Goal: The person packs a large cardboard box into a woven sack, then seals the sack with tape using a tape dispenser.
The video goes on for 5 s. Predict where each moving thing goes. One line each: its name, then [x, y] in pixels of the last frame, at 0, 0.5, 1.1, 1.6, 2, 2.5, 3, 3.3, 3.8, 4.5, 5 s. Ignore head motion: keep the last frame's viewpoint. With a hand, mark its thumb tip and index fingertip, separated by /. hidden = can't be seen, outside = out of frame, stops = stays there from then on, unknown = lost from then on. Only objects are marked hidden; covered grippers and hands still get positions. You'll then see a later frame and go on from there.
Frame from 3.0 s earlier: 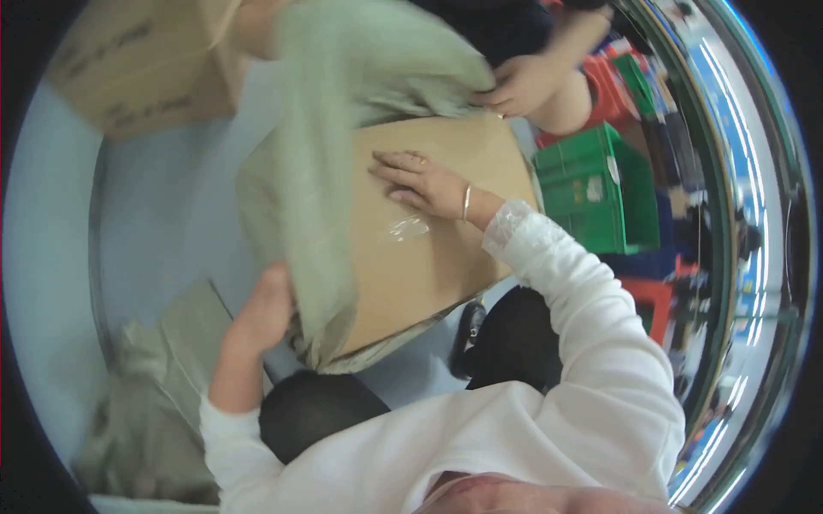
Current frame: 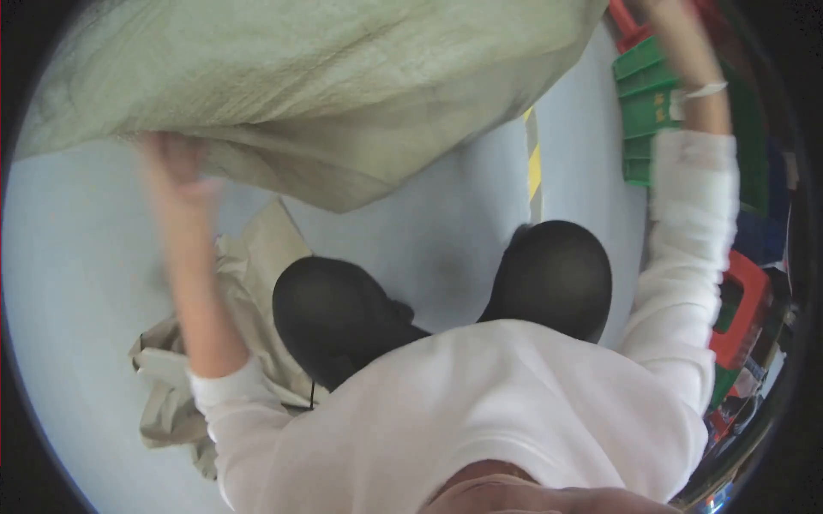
green woven sack: hidden [370, 84] [258, 100] [234, 104] [276, 67] [215, 84] [395, 36] [424, 10] [521, 38] [493, 23] [383, 18]

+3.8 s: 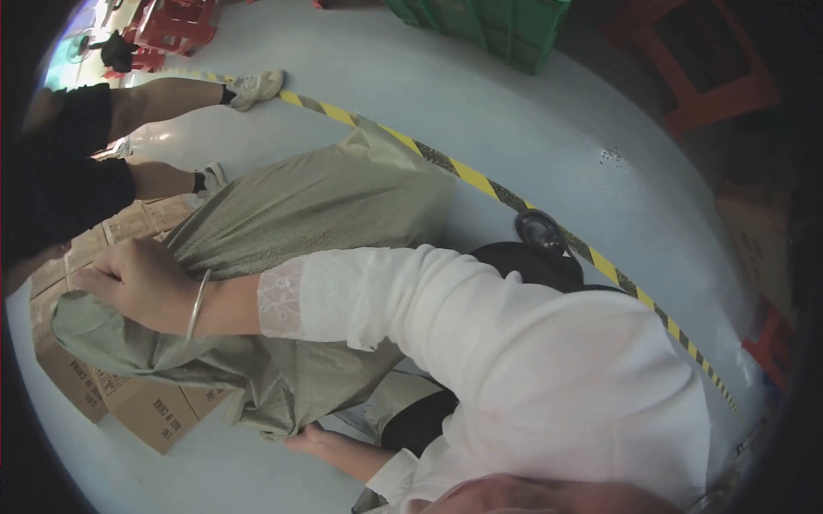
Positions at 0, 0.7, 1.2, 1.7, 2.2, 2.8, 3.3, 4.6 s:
green woven sack: [302, 238] [267, 311] [248, 384] [256, 377] [263, 391] [199, 441] [202, 414] [234, 380]
left hand: [270, 425]/[262, 407] [250, 424]/[244, 413] [241, 456]/[238, 439] [262, 478]/[251, 469] [234, 488]/[225, 453] [180, 453]/[165, 448] [183, 487]/[163, 479] [209, 502]/[207, 501]
right hand: [84, 279]/[130, 291] [263, 46]/[271, 58] [148, 101]/[165, 80] [254, 310]/[250, 298] [302, 333]/[281, 320] [58, 406]/[66, 389] [107, 439]/[95, 418] [121, 289]/[113, 297]

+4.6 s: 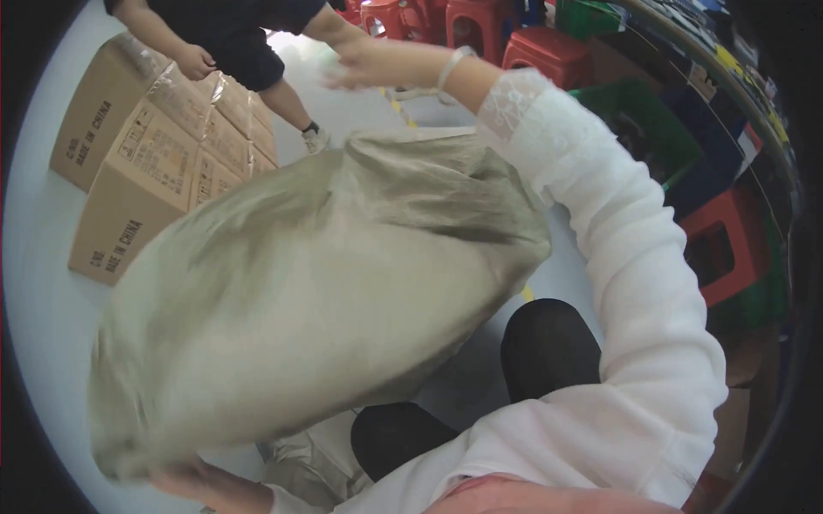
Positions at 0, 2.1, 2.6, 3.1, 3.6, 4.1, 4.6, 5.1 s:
green woven sack: [321, 289] hidden hidden [362, 272] [437, 218] [453, 235] [373, 239] [402, 270]

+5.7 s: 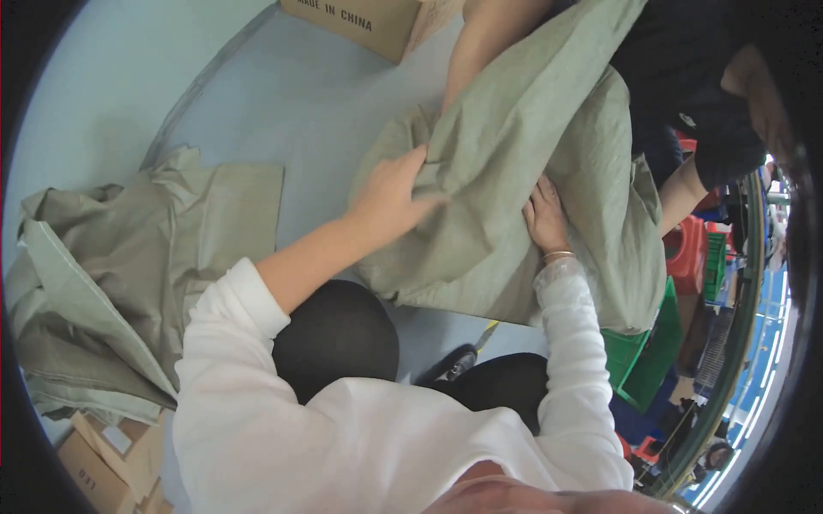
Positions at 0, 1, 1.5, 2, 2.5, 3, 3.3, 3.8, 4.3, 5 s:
green woven sack: [508, 206] [532, 187] [539, 197] [529, 221] [512, 225] [508, 214] [494, 201] [481, 154] [519, 155] [494, 166]
left hand: [436, 198]/[419, 157] [438, 141]/[432, 110] [470, 231]/[493, 197] [516, 192]/[526, 162] [516, 126]/[490, 125] [496, 98]/[463, 101] [485, 82]/[447, 90] [468, 32]/[441, 35] [470, 49]/[456, 47] [434, 56]/[426, 69]
right hand: [522, 195]/[524, 175] [455, 177]/[454, 141] [523, 285]/[521, 254] [559, 206]/[565, 180] [589, 179]/[585, 193] [616, 191]/[613, 219] [600, 197]/[591, 208] [612, 184]/[615, 179] [584, 175]/[598, 173] [597, 180]/[591, 192]

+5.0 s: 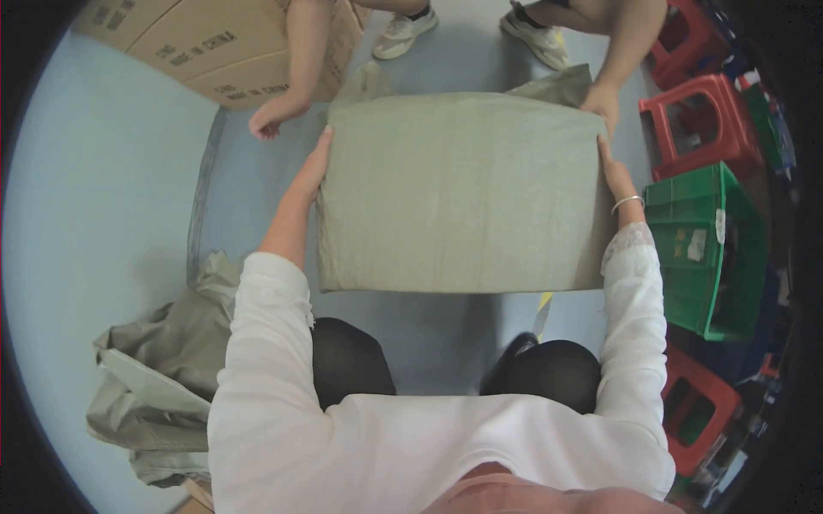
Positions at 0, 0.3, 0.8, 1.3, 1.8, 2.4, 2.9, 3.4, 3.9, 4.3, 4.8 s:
green woven sack: [463, 193] [452, 191] [450, 205] [454, 236] [458, 237] [454, 237] [470, 171] [498, 126] [484, 124] [499, 123] [483, 112]
left hand: [325, 125]/[339, 133] [342, 97]/[341, 100] [338, 112]/[348, 122] [335, 146]/[343, 153] [337, 137]/[338, 145] [318, 166]/[335, 174] [313, 103]/[330, 111] [338, 148]/[333, 129] [458, 170]/[463, 126] [436, 97]/[421, 71] [399, 82]/[383, 59]
right hand: [594, 135]/[598, 147] [592, 102]/[604, 124] [597, 109]/[602, 129] [606, 153]/[603, 168] [606, 157]/[607, 170] [601, 152]/[594, 164] [643, 124]/[633, 129] [637, 173]/[628, 174] [631, 153]/[623, 158] [565, 149]/[568, 121] [587, 101]/[599, 87]

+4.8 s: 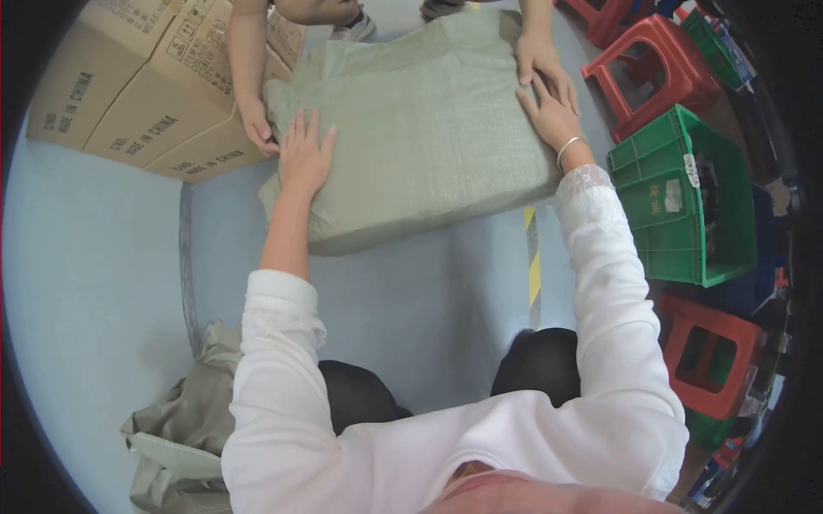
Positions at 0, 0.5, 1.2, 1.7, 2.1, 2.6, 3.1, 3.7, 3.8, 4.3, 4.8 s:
green woven sack: [418, 135] [412, 141] [420, 136] [412, 130] [411, 127] [400, 128] [403, 136] [412, 141] [423, 136] [473, 146] [506, 152]
left hand: [331, 130]/[312, 110] [290, 156]/[298, 154] [240, 175]/[233, 162] [298, 179]/[295, 164] [255, 185]/[232, 167] [380, 190]/[362, 152] [414, 207]/[407, 171] [398, 202]/[383, 163] [398, 201]/[386, 161] [391, 197]/[383, 158] [462, 166]/[439, 131]
right hand: [519, 91]/[530, 71] [523, 85]/[551, 78] [536, 87]/[556, 96] [536, 86]/[553, 97] [537, 85]/[556, 96] [539, 84]/[555, 99] [541, 85]/[555, 95] [539, 87]/[546, 92] [539, 82]/[551, 100] [619, 144]/[617, 144] [577, 129]/[564, 113]

